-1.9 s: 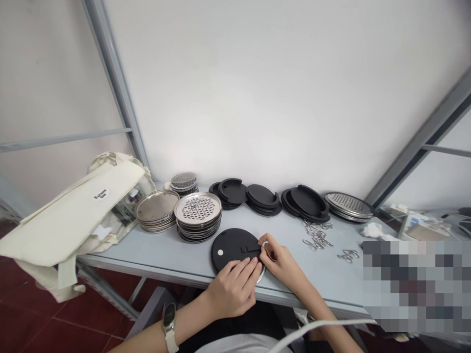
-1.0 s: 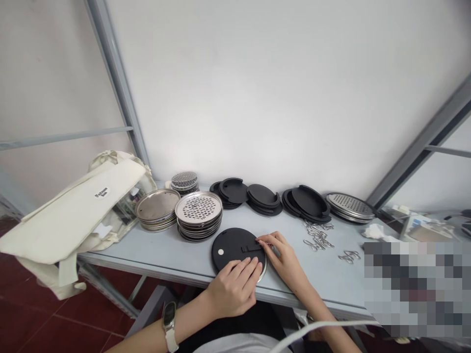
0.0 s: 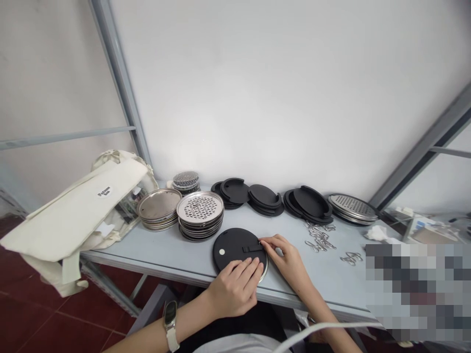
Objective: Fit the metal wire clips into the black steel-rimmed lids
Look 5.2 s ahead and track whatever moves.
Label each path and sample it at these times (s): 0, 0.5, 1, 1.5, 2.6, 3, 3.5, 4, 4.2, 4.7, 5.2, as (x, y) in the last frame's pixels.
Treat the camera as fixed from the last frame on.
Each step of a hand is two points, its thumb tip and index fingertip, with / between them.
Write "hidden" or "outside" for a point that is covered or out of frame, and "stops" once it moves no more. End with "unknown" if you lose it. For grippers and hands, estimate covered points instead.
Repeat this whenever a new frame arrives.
right hand: (265, 241)/(259, 243) (265, 242)/(258, 238) (265, 243)/(259, 244) (263, 245)/(262, 245) (264, 250)/(262, 245) stops

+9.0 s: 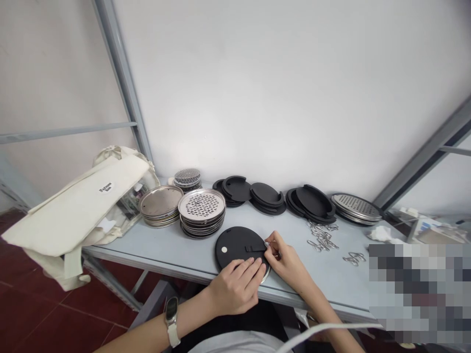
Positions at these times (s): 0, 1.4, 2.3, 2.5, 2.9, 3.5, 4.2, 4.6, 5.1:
right hand: (266, 248)/(267, 247) (266, 251)/(266, 247) (267, 249)/(267, 249) (267, 246)/(266, 246) (268, 241)/(269, 245) (266, 241)/(272, 253) (266, 241)/(274, 255) (266, 241)/(269, 253) (266, 244)/(272, 256)

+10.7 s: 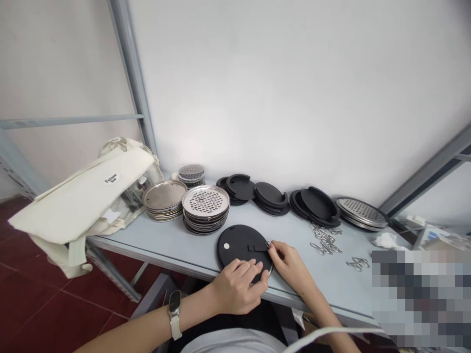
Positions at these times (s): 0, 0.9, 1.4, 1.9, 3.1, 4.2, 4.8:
right hand: (268, 244)/(277, 259) (272, 241)/(266, 236) (272, 241)/(267, 235) (270, 241)/(263, 239) (271, 241)/(267, 238) (271, 240)/(268, 245) (269, 240)/(267, 246)

